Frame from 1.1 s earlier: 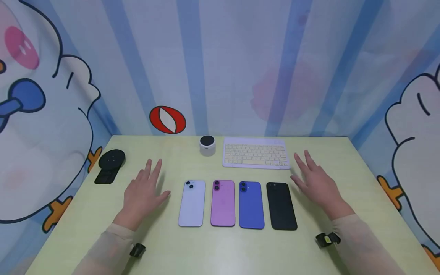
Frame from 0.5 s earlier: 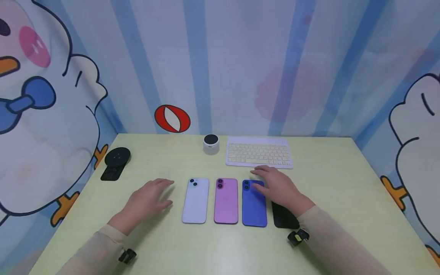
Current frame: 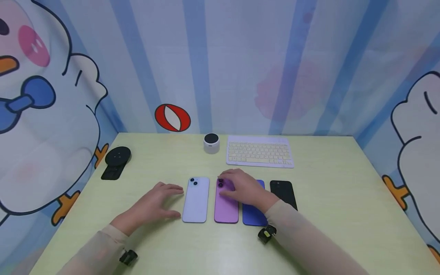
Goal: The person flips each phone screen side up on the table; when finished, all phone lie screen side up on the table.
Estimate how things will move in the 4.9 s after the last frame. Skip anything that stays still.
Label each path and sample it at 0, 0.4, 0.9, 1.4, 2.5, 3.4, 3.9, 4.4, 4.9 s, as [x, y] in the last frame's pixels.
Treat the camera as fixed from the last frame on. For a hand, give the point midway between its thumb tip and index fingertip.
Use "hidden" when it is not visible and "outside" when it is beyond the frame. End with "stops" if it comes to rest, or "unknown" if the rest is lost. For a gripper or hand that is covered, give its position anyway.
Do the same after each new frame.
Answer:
left hand: [185, 198] [188, 200] [190, 202] [190, 201] [194, 199] [196, 192] [193, 191] [188, 191] [184, 195]
right hand: [219, 182] [210, 185] [207, 186] [207, 186] [201, 182] [199, 179] [196, 179] [195, 181] [199, 186]

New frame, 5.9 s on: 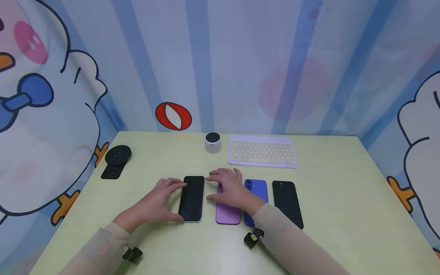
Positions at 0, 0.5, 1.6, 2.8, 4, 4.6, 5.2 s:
pink phone: [228, 202] [228, 202] [226, 200] [226, 200] [221, 197] [216, 197] [214, 197]
left hand: [190, 196] [211, 199] [218, 200] [220, 201] [221, 196] [215, 194] [211, 194]
right hand: [207, 184] [232, 186] [235, 187] [234, 183] [224, 179] [218, 179] [221, 184]

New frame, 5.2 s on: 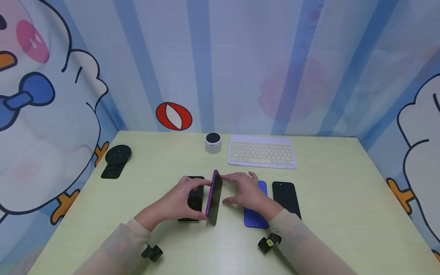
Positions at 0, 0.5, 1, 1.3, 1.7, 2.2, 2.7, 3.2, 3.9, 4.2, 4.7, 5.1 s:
pink phone: [214, 197] [217, 199] [222, 200] stops
left hand: [211, 194] [210, 196] [213, 199] [214, 200] [214, 202] [225, 199] [241, 204] [244, 206] stops
right hand: [221, 184] [226, 187] [231, 186] [231, 186] [232, 186] [249, 186] [261, 187] stops

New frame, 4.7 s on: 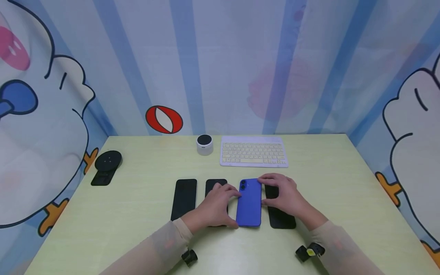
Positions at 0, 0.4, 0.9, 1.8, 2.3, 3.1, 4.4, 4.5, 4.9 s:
dark blue phone: [249, 202] [250, 202] [249, 201] [244, 199] [241, 198] [237, 199] [246, 202] stops
left hand: [239, 204] [240, 205] [243, 202] [242, 197] [238, 195] [233, 195] [236, 202] stops
right hand: [256, 186] [257, 185] [255, 184] [245, 182] [241, 180] [242, 186] [252, 186] stops

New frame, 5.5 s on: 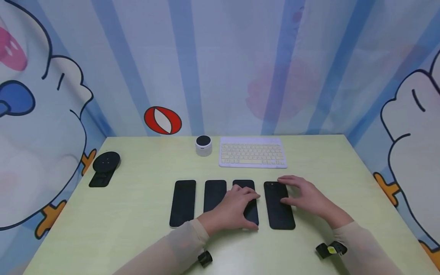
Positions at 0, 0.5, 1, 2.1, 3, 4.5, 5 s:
black phone: [279, 205] [279, 205] [279, 205] [278, 206] [280, 206] [271, 203] [269, 203]
left hand: [256, 206] [264, 209] [264, 208] [264, 206] [268, 209] [267, 201] [265, 199]
right hand: [274, 185] [281, 188] [282, 190] [283, 191] [284, 187] [269, 183] [267, 183]

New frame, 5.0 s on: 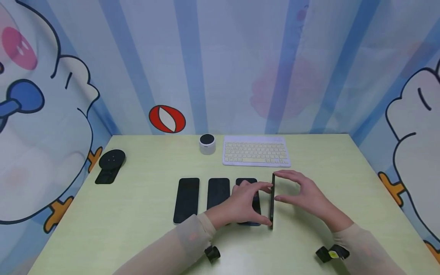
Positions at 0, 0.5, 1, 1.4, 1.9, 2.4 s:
right hand: [270, 181] [272, 188] [273, 190] [277, 191] [281, 190] [282, 190]

